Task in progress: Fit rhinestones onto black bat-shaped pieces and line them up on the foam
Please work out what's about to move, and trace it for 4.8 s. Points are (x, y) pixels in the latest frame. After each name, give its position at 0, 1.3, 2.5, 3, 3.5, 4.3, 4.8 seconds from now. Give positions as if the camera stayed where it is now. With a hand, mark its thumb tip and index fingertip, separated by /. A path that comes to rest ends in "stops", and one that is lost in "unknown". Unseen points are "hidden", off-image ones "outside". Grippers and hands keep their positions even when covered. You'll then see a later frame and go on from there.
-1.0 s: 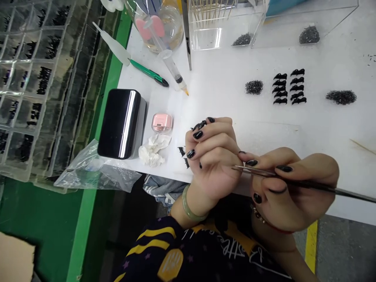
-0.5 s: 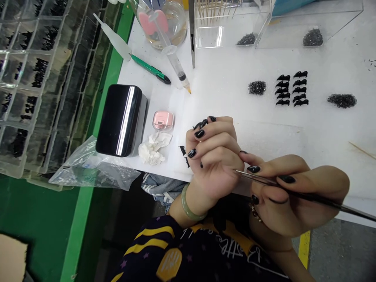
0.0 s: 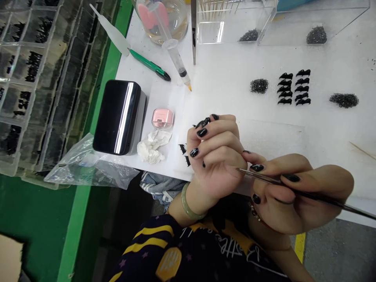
metal tweezers: (311, 195) (357, 177) (350, 166) (339, 178) (337, 179) (336, 145) (335, 139)
black bat-shaped piece: (202, 123) (218, 176) (253, 150) (249, 149) (248, 151) (251, 146) (248, 151)
left hand: (199, 121)/(206, 127) (220, 171)/(214, 173) (257, 151)/(251, 149) (246, 154)/(253, 144) (245, 155)/(247, 147) (255, 148)/(258, 145) (244, 156)/(252, 148)
right hand: (270, 186)/(290, 174) (267, 158)/(274, 152) (273, 164)/(287, 159) (284, 162)/(283, 166) (285, 164)/(284, 171) (271, 156)/(279, 150) (280, 148)/(298, 147)

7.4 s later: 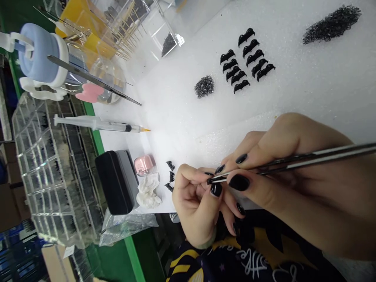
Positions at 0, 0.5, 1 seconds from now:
metal tweezers: (294, 163) (285, 163) hidden
right hand: (234, 176)/(279, 190) (226, 172)/(255, 188) unknown

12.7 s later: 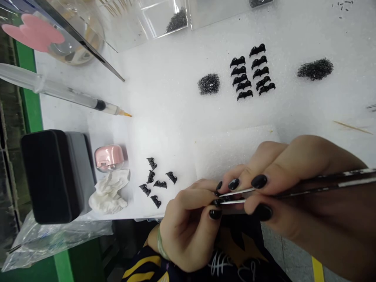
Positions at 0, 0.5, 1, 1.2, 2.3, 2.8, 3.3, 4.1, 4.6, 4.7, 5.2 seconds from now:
metal tweezers: (303, 186) hidden (304, 182) (298, 173) hidden hidden hidden hidden (243, 22) outside outside
black bat-shaped piece: (216, 202) (215, 203) (213, 203) (212, 201) (211, 200) (214, 199) (219, 189) (225, 114) (229, 54) stops

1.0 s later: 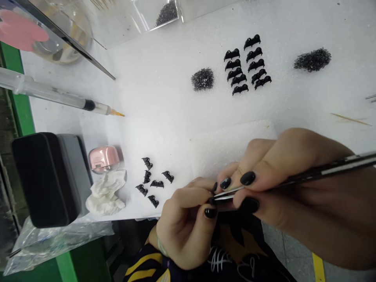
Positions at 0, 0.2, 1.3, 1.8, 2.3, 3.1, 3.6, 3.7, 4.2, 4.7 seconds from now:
metal tweezers: (300, 177) hidden hidden hidden hidden hidden (236, 11) outside hidden (307, 110)
black bat-shaped piece: (211, 201) (211, 199) (209, 198) (212, 196) (217, 187) (220, 110) (223, 46) stops
black bat-shaped piece: (142, 190) (142, 190) (142, 190) (142, 190) (142, 190) (142, 190) (142, 190) (142, 190) (142, 190) (145, 182)
left hand: (214, 208)/(217, 201) (210, 204)/(218, 203) (213, 203)/(223, 202) (213, 205)/(218, 203) (209, 201)/(222, 200) unknown
right hand: (233, 192)/(260, 197) (214, 195)/(243, 172) unknown

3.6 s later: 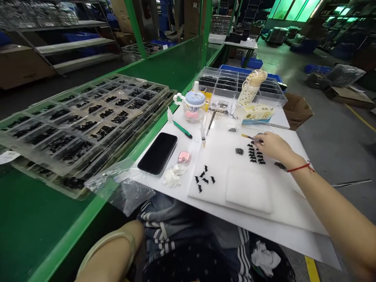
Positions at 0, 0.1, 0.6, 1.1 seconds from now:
metal tweezers: (256, 139) (266, 134) (295, 163) (277, 172)
right hand: (251, 141)/(253, 138) (255, 137)/(256, 136) (276, 155)/(266, 161) (257, 177)/(253, 179)

